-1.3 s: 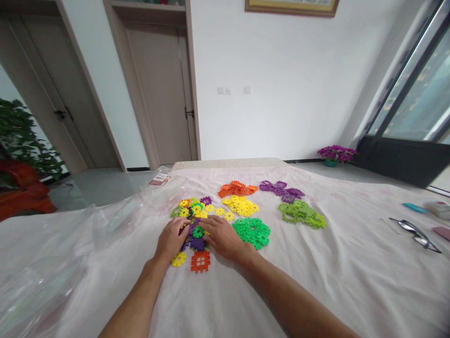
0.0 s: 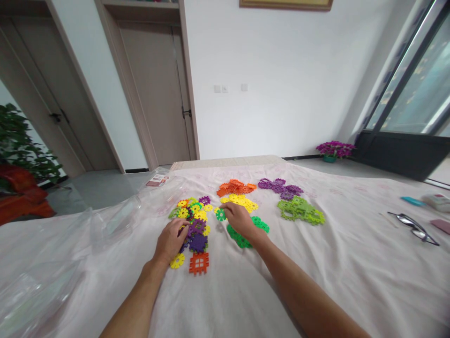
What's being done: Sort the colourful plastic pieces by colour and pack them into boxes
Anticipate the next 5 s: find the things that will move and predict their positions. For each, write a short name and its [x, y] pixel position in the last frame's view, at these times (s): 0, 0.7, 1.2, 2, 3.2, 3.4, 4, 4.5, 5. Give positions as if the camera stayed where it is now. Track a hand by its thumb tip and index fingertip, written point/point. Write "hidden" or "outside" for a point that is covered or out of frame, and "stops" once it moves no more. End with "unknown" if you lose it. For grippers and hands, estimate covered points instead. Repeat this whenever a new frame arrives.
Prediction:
purple window square piece: [198, 226] [198, 226] [207, 214] hidden hidden hidden hidden hidden hidden
dark purple solid square piece: [199, 242] [199, 242] [199, 242] [199, 242] [198, 240] [199, 237] [221, 212] [248, 200] [270, 190]
right hand: [226, 210]/[219, 210] [212, 222]/[213, 225] [215, 218]/[217, 219] [255, 197]/[257, 194] [204, 244]/[208, 236] [208, 238]/[209, 235] [228, 212]/[226, 210] [261, 198]/[266, 194] [280, 197]/[279, 191]

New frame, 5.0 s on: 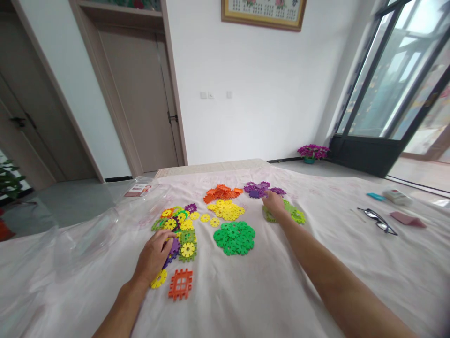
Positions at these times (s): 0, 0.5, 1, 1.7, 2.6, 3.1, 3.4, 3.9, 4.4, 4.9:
yellow gear piece: [188, 250] [188, 250] [188, 250] [188, 250] [188, 250] [187, 250] [190, 245] [197, 247] [194, 245] [197, 236]
left hand: [171, 239]/[176, 237] [172, 239]/[176, 237] [171, 238]/[176, 237] [169, 238]/[175, 236] [170, 238]/[176, 237] [173, 238]/[175, 243] [179, 241]/[178, 245] [189, 247]/[187, 249] [181, 243]/[178, 253] [180, 241]/[177, 253]
right hand: [265, 200]/[263, 194] [269, 198]/[273, 196] [263, 197]/[260, 190] [185, 261]/[186, 244] [189, 259]/[190, 245] [189, 259]/[187, 240] [197, 251]/[189, 234] [199, 247]/[192, 237] [198, 245]/[190, 233] [198, 239]/[194, 235]

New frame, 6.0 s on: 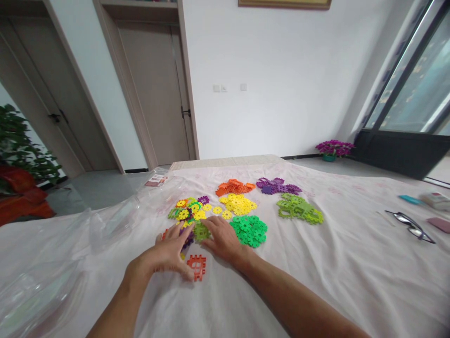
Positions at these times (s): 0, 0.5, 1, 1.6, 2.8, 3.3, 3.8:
orange window square piece: [197, 268] [197, 243] [191, 249] stops
lime green square piece: [201, 234] [257, 196] hidden hidden hidden hidden hidden
lime green square piece: [200, 226] [200, 226] [200, 226] [200, 227] [282, 214] stops
left hand: [189, 275]/[191, 225] [202, 248]/[203, 221] [176, 223]/[176, 216] [181, 225]/[183, 221] [195, 209]/[196, 202] unknown
right hand: [202, 242]/[200, 222] [254, 199]/[259, 189] [259, 199]/[255, 193] [202, 237]/[200, 219] [209, 231]/[202, 223] [207, 237]/[207, 240] [209, 235]/[211, 239]

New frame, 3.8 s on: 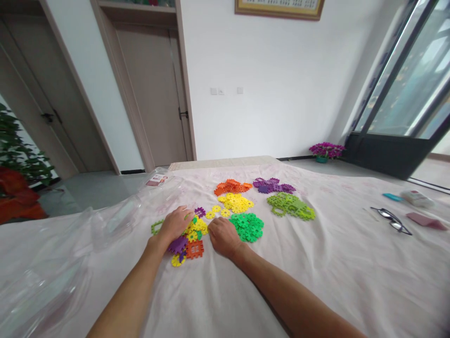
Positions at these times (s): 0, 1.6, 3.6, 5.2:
left hand: [192, 215]/[194, 214] [167, 216]/[168, 213] stops
right hand: [210, 231]/[212, 235] [236, 194]/[235, 192] [219, 209]/[216, 208] [222, 198]/[221, 192]

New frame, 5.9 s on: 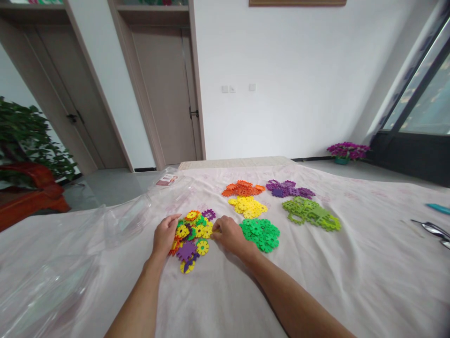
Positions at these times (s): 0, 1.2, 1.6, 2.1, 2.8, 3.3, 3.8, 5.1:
purple solid square piece: [187, 251] [187, 251] [187, 251] [187, 251] [206, 248] [228, 216] hidden hidden
left hand: [177, 220]/[180, 217] [181, 219]/[184, 216] [191, 215]/[196, 213] [177, 214]/[182, 211] [182, 215]/[186, 212] stops
right hand: [213, 236]/[215, 230] [219, 223]/[214, 216] [206, 235]/[208, 231] [235, 209]/[234, 205] [205, 267]/[204, 240] [229, 213]/[228, 213] [279, 190]/[281, 187] [213, 240]/[214, 245]

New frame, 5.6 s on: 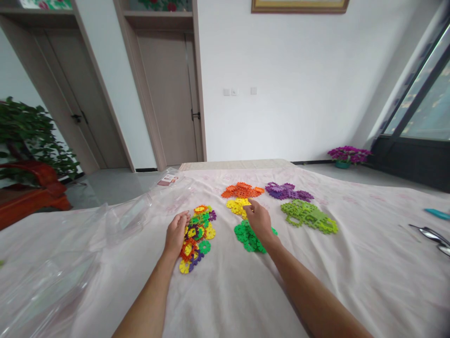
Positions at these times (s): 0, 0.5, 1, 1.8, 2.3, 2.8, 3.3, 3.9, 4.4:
green gear piece: [205, 247] [205, 247] [205, 247] [203, 249] [202, 248] [231, 222] hidden hidden hidden
orange frame piece: [189, 250] [189, 250] [189, 250] [189, 250] [189, 250] [189, 250] [189, 250] [187, 252] [210, 226]
right hand: [246, 208]/[244, 202] [211, 242]/[205, 231] [222, 229]/[219, 234] [206, 255]/[198, 245] [203, 254]/[201, 247] [235, 217]/[229, 219] [235, 228]/[229, 230] [200, 260]/[185, 255] [217, 226]/[215, 225]

